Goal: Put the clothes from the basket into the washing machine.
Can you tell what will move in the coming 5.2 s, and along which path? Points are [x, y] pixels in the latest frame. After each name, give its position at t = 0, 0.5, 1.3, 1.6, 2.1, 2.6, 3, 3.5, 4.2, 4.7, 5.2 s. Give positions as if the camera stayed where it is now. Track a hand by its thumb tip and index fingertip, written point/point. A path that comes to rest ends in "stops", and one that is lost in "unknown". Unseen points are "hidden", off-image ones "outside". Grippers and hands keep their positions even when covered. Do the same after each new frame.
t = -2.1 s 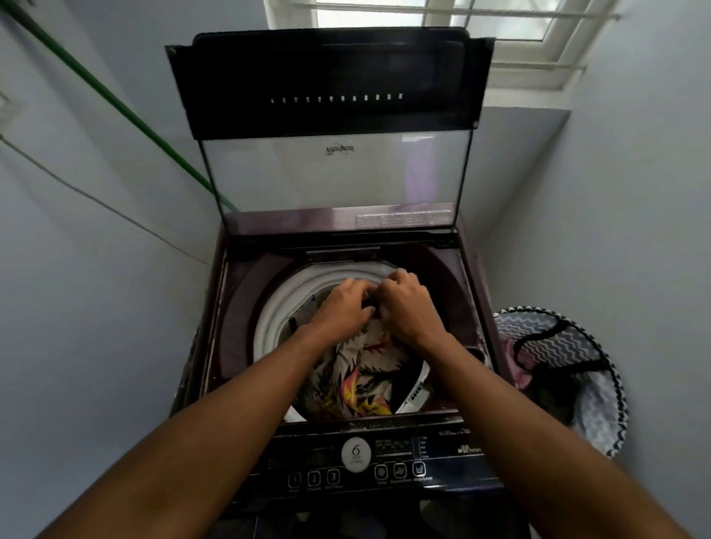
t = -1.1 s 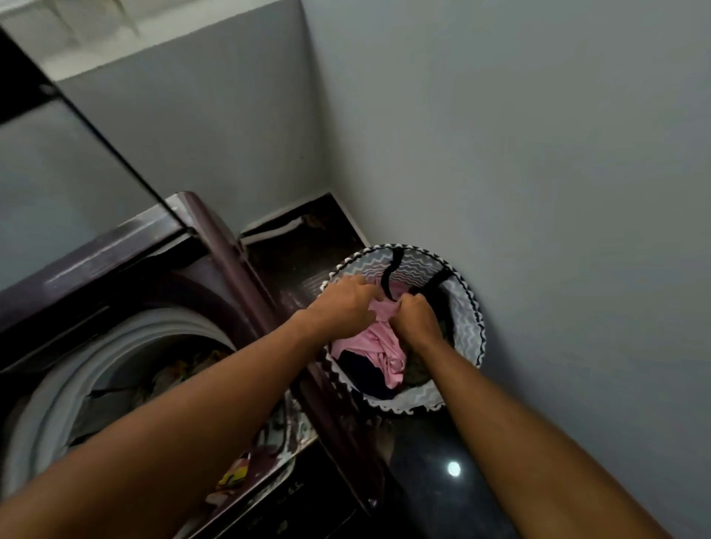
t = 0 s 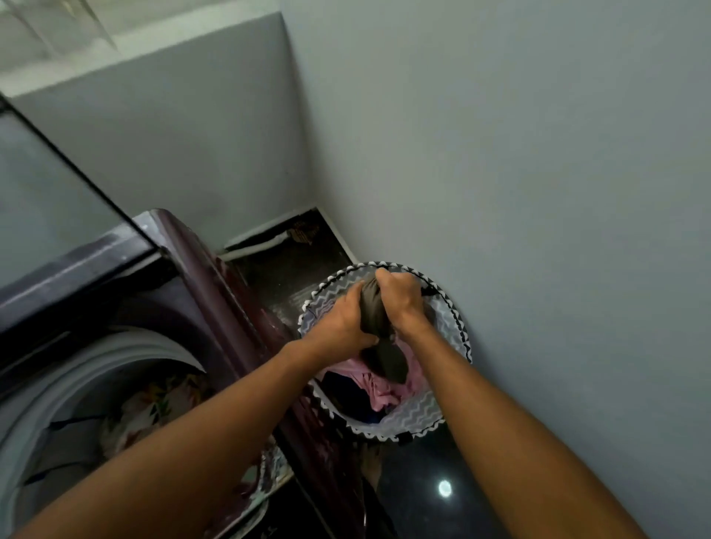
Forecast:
olive green garment: [380, 331] [286, 344] [158, 346] [105, 399] [183, 430] [183, 430] hidden hidden hidden hidden hidden
large pink cloth: [383, 381] [383, 381] [383, 381] [383, 381] [383, 381] [383, 381] [383, 381] [383, 381] [377, 351] [376, 345] [325, 368]
left hand: [376, 343]/[366, 282] [233, 332]/[231, 267] outside outside [27, 490]/[41, 441] [184, 376]/[197, 343] [329, 337]/[342, 315] [368, 342]/[372, 327] [371, 347]/[363, 330] [383, 346]/[377, 312] [334, 283]/[329, 263]
right hand: [378, 270]/[375, 293] [248, 277]/[234, 284] [88, 394]/[95, 379] outside/[6, 447] [89, 451]/[88, 443] [214, 338]/[210, 337] [368, 324]/[365, 326] [391, 345]/[392, 349] [381, 367]/[381, 360] [378, 319]/[383, 330] [333, 266]/[319, 262]

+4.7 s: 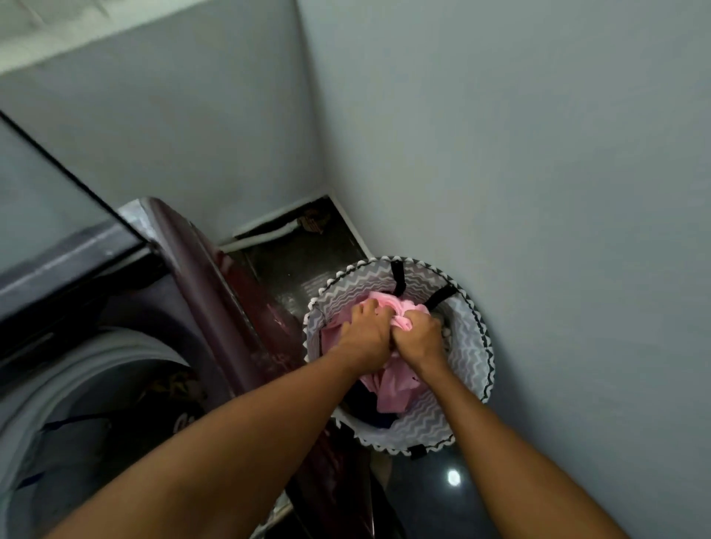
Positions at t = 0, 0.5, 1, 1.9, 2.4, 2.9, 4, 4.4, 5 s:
large pink cloth: [389, 350] [332, 390] outside [144, 434] [197, 420] [228, 400] [54, 521] outside [146, 485]
left hand: [396, 350]/[390, 312] [340, 288]/[335, 263] outside [66, 464]/[73, 428] [236, 395]/[230, 335] [275, 407]/[241, 321] [64, 403]/[36, 375] [10, 461]/outside [145, 426]/[124, 366]
right hand: [391, 320]/[396, 331] [340, 267]/[324, 262] [35, 294]/[25, 296] [51, 459]/[52, 451] [279, 337]/[265, 295] [289, 377]/[270, 312] [109, 361]/[136, 361] outside [146, 346]/[130, 330]

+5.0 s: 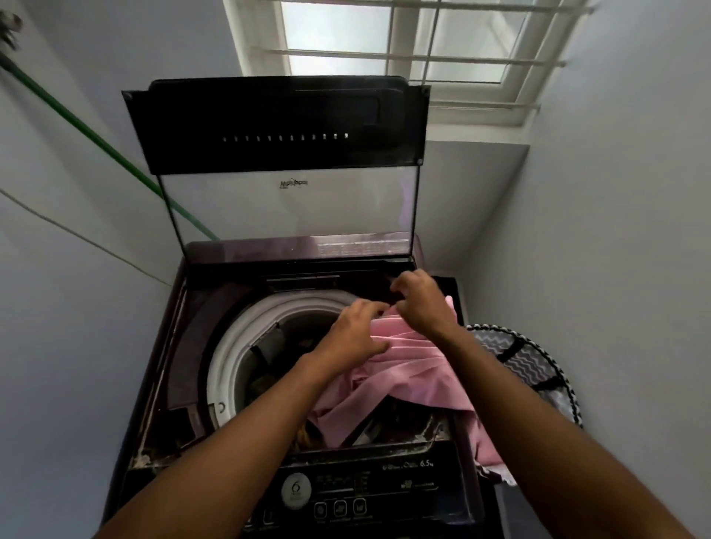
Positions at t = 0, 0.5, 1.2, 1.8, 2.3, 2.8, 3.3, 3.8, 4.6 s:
large pink cloth: [398, 369] [401, 349] [414, 358] [416, 367] [422, 370] [427, 369] [413, 348] [399, 345] [393, 343]
left hand: [389, 344]/[386, 308] [456, 393]/[458, 333] [463, 397]/[464, 335] [469, 401]/[470, 362] [464, 398]/[466, 359] [458, 340]/[448, 330] [394, 330]/[398, 304] [490, 392]/[490, 372] [482, 407]/[473, 387]
right hand: [402, 304]/[395, 292] [449, 412]/[447, 353] [487, 400]/[484, 404] [479, 410]/[486, 421] [503, 377]/[503, 386] [470, 345]/[471, 347] [464, 361]/[457, 342] [450, 416]/[459, 389] [473, 406]/[469, 403]

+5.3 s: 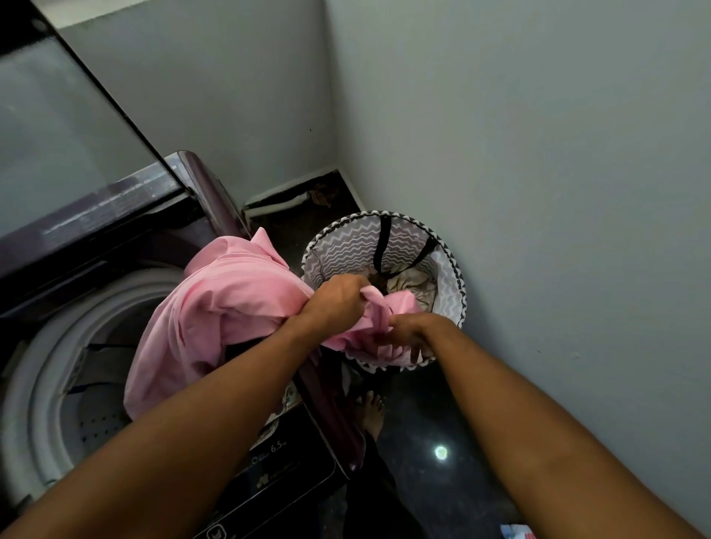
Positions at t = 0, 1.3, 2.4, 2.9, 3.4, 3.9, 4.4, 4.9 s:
large pink cloth: [250, 302] [258, 305] [250, 309] [251, 309] [267, 313] [274, 305] [285, 285] [255, 267]
left hand: [357, 299]/[367, 299] [380, 350]/[383, 284] [380, 359]/[373, 332] [385, 330]/[375, 327] [385, 303]/[383, 298] [362, 285]/[358, 284] [298, 255]/[284, 236] [178, 277]/[167, 264]
right hand: [372, 344]/[377, 338] [390, 320]/[384, 319] [385, 348]/[374, 346] [393, 351]/[391, 354] [377, 369]/[394, 363] [391, 339]/[392, 338] [356, 260]/[353, 254] [257, 237]/[238, 260]

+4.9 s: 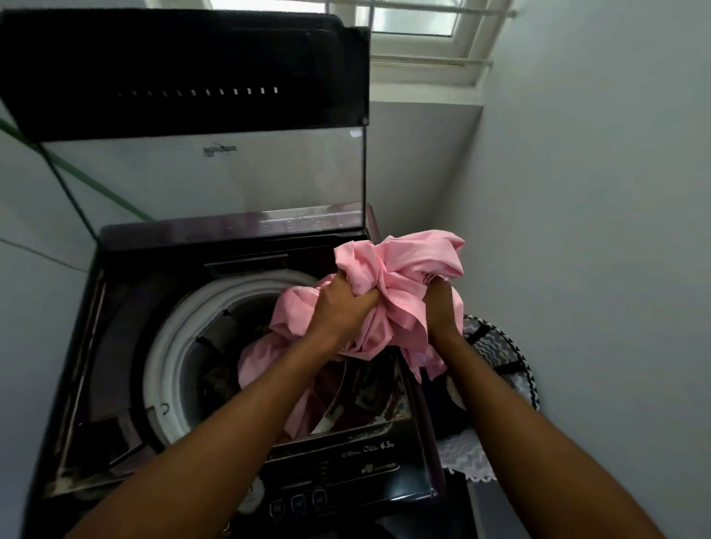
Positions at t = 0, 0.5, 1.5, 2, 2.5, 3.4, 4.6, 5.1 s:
large pink cloth: [372, 300] [340, 306] [281, 356] [254, 341] stops
navy blue cloth: [444, 411] [444, 411] [444, 411] [444, 411] [444, 411] [444, 411] [425, 412] [456, 394]
beige garment: [577, 344] [577, 344] [577, 344] [577, 344] [577, 344] [509, 354] stops
left hand: [378, 287]/[361, 275] [294, 296]/[282, 290] [232, 338]/[242, 320] [387, 330]/[404, 321] [457, 352]/[459, 354] [459, 375]/[453, 366] [435, 384]/[427, 375] [446, 395]/[451, 364]
right hand: [426, 281]/[415, 292] [314, 287]/[331, 303] [276, 330]/[271, 318] [425, 317]/[420, 309] [471, 385]/[467, 389] [467, 385]/[472, 388] [428, 397]/[430, 404] [459, 372]/[458, 381]

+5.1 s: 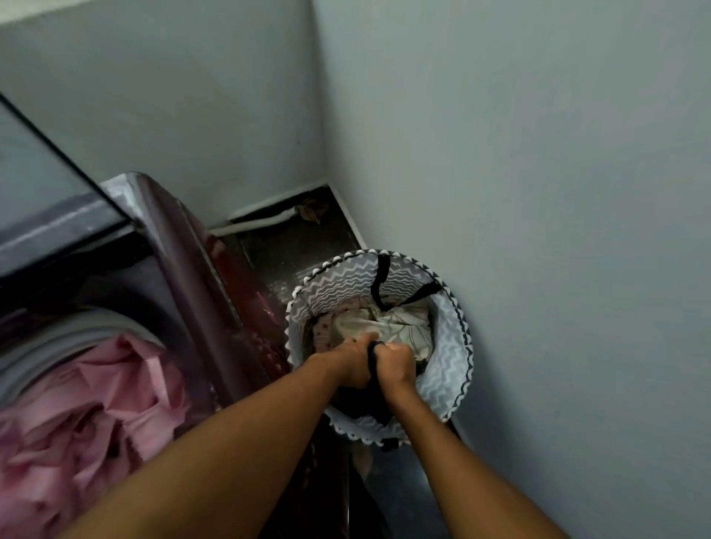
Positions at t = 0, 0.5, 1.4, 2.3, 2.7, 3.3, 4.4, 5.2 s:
navy blue cloth: [372, 383] [384, 392] [359, 348] [351, 348] [379, 354] [374, 342] [324, 319] [54, 397]
left hand: [366, 383]/[369, 335] [370, 400]/[366, 389] [331, 347]/[331, 362] [340, 337]/[329, 343] [389, 412]/[357, 314] [370, 325]/[366, 313] [309, 300]/[297, 300] outside
right hand: [376, 347]/[375, 362] [380, 362]/[381, 375] [366, 387]/[374, 369] [391, 377]/[385, 379] [386, 361]/[367, 348] [392, 374]/[396, 367] [346, 344]/[343, 335] [38, 387]/[63, 380]

